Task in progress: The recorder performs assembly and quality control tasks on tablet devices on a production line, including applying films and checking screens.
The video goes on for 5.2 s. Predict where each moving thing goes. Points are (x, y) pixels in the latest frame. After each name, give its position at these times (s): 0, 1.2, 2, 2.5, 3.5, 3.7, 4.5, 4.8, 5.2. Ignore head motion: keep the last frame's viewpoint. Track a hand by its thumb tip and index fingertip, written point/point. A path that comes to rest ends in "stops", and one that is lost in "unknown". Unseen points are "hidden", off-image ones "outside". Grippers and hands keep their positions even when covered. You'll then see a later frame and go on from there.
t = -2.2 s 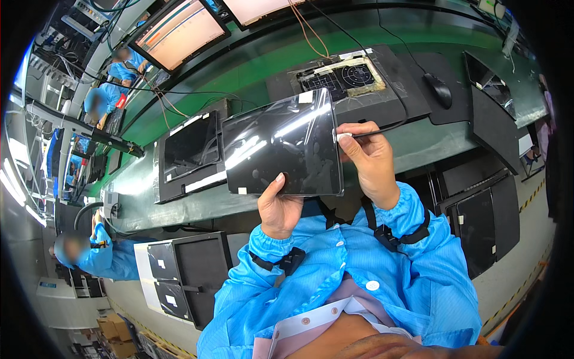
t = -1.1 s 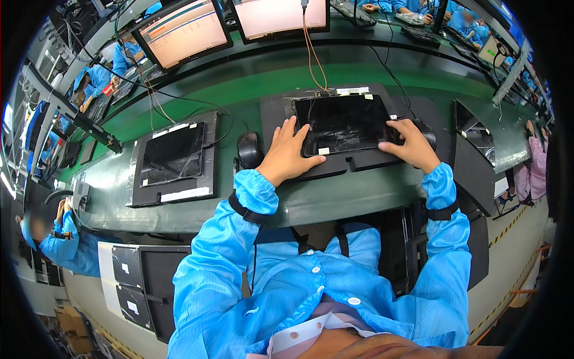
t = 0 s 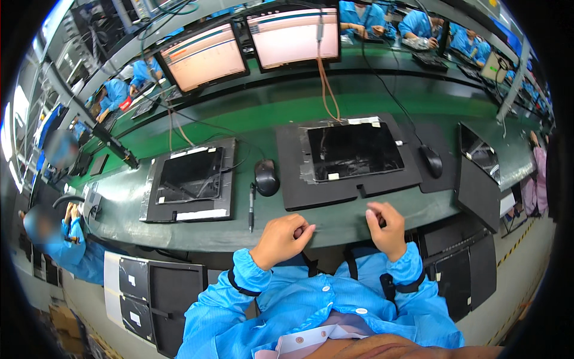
left hand: (312, 229)/(304, 231) (322, 226)/(308, 229) (320, 230)/(305, 237) (316, 230)/(302, 236) (314, 231)/(304, 236) (313, 231)/(303, 237) (315, 231)/(304, 237) (315, 232)/(305, 238) (224, 203)/(222, 194)
right hand: (369, 213)/(370, 206) (376, 205)/(378, 204) (371, 215)/(372, 214) (369, 216)/(369, 214) (370, 215)/(371, 213) (369, 213)/(369, 213) (371, 214)/(372, 212) (356, 218)/(357, 211) (249, 169)/(250, 157)

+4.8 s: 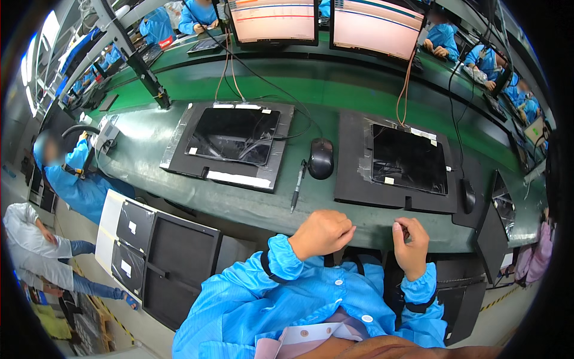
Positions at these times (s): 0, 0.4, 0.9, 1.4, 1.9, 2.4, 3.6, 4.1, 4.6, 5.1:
black tablet in protective film: (232, 136) (232, 136) (233, 130) (224, 137) (457, 279) (473, 309) hidden hidden hidden hidden
black tablet in protective film: (503, 205) (503, 205) (503, 205) (503, 205) (503, 205) (503, 205) (513, 158) (243, 206) (183, 208) (185, 186)
thin black cable: (280, 137) (280, 137) (275, 131) hidden hidden hidden (287, 147) (287, 147) (287, 147) (298, 149)
left hand: (353, 229)/(341, 231) (271, 173)/(269, 163) (219, 159)/(233, 159) (217, 164)/(224, 148) (369, 234)/(377, 217) (353, 221)/(354, 220) (370, 232)/(374, 222) (222, 221)/(232, 202) (177, 231)/(178, 212) (177, 202)/(178, 197)
right hand: (395, 226)/(399, 220) (305, 144)/(308, 131) (276, 138)/(280, 131) (295, 177)/(313, 125) (478, 285)/(474, 275) (464, 326)/(464, 320) (518, 189)/(522, 183) (343, 189)/(337, 170) (308, 156)/(317, 140) (303, 156)/(298, 149)

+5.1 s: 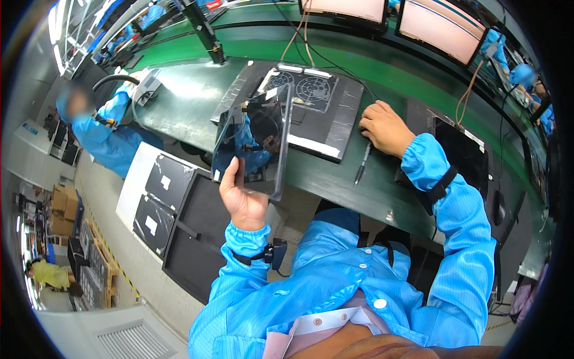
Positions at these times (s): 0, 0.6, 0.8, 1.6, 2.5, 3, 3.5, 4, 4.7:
black tablet in protective film: (254, 142) (312, 207) (327, 219) (344, 228) (307, 104) (305, 99) (301, 98) stops
thin black cable: (366, 126) (371, 168) (370, 190) (379, 195) (360, 110) stops
left hand: (235, 159)/(237, 154) (291, 230)/(295, 202) (305, 239)/(309, 218) (319, 245)/(323, 226) (253, 115)/(226, 83) (275, 123)/(262, 90) (268, 122)/(262, 92) (291, 163)/(292, 154) (372, 197)/(372, 196)
right hand: (366, 134)/(362, 126) (388, 172)/(379, 160) (391, 188)/(378, 184) (401, 204)/(392, 199) (348, 109)/(342, 109) (332, 128)/(350, 120) (324, 139)/(341, 126) (499, 230)/(509, 224) (503, 288)/(501, 284)

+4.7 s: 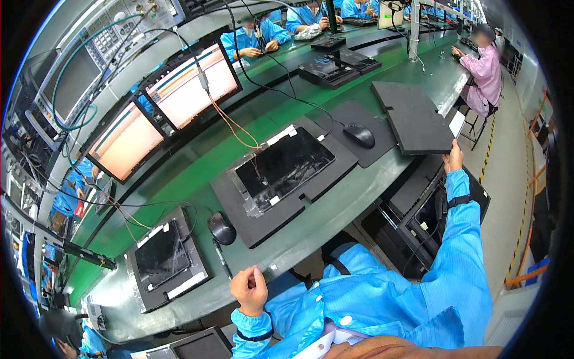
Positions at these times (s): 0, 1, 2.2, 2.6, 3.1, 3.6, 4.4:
black tablet in protective film: (284, 168) (284, 168) (284, 168) (284, 168) (284, 168) (286, 158) (221, 233)
black tablet in protective film: (326, 70) (326, 70) (308, 79) (353, 73) (393, 103) (392, 105) (387, 111)
black tablet in protective film: (356, 61) (356, 61) (339, 67) (372, 59) (407, 81) (406, 84) (403, 92)
black foam board: (413, 118) (411, 100) stops
black foam board: (341, 74) (341, 74) (321, 84) (358, 82) (403, 115) (400, 118) (387, 129)
left hand: (254, 269)/(254, 269) (250, 269)/(250, 268) (271, 302)/(260, 289) (256, 278)/(256, 277) (304, 240)/(287, 215) (324, 181)/(300, 170) (220, 258)/(216, 244)
right hand: (453, 138)/(448, 139) (453, 167)/(452, 168) (332, 79)/(334, 81) (386, 75)/(384, 76) (408, 101)/(413, 98) (337, 122)/(332, 119) (354, 127)/(353, 110)

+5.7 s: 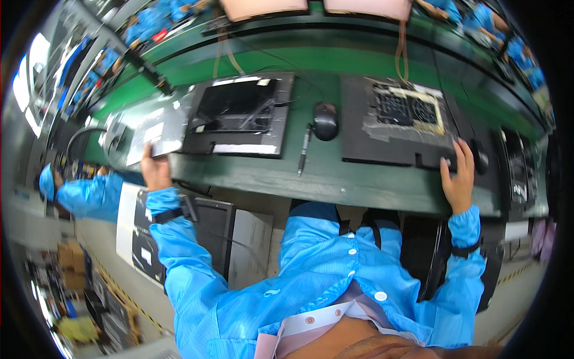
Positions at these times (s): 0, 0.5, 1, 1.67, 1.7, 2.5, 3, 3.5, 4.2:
black tablet in protective film: (160, 128) (158, 123) hidden hidden hidden (171, 120) stops
black tablet in protective film: (531, 169) (531, 169) (529, 170) (538, 178) (537, 179) (535, 180) (536, 182) hidden hidden
black foam board: (527, 166) (527, 166) (527, 166) (527, 217) (527, 219) (531, 240) hidden (394, 147) (286, 118)
black two-compartment foam tray: (213, 233) (213, 233) (213, 233) (213, 233) (213, 233) (213, 233) (213, 233) (213, 233) (184, 276)
left hand: (146, 144)/(148, 137) (151, 149)/(149, 138) (148, 117)/(151, 111) (505, 177)/(490, 172) (508, 178)/(492, 175) (507, 171)/(504, 175) (516, 185)/(513, 189) (231, 249)/(242, 245) (199, 310)/(211, 297)
right hand: (447, 160)/(455, 142) (443, 168)/(453, 154) (510, 208)/(507, 210) (509, 205)/(506, 203) (509, 208)/(506, 206) (520, 283)/(519, 277) unknown

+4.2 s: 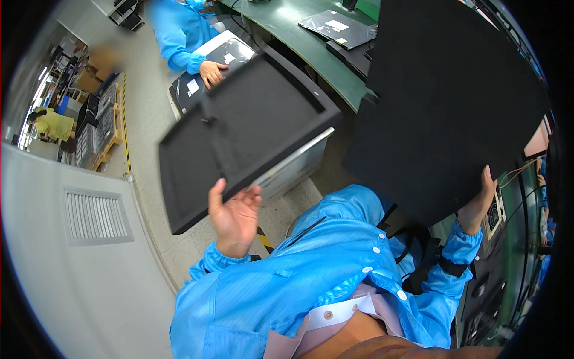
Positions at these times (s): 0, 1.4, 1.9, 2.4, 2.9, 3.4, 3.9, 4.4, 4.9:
black tablet in protective film: hidden (489, 313) (489, 313) (489, 313) (489, 313) (488, 307) (488, 313) (500, 247) (394, 142)
black foam board: (444, 112) (314, 93) stops
left hand: (218, 180)/(243, 177) (508, 246)/(502, 243) (498, 223)/(508, 224) (443, 169)/(455, 172) (420, 160)/(435, 165) (405, 222)/(415, 226) (427, 234)/(434, 232) (481, 232)/(480, 224) (377, 152)/(397, 139)
right hand: (488, 173)/(481, 154) (488, 314)/(498, 285) unknown

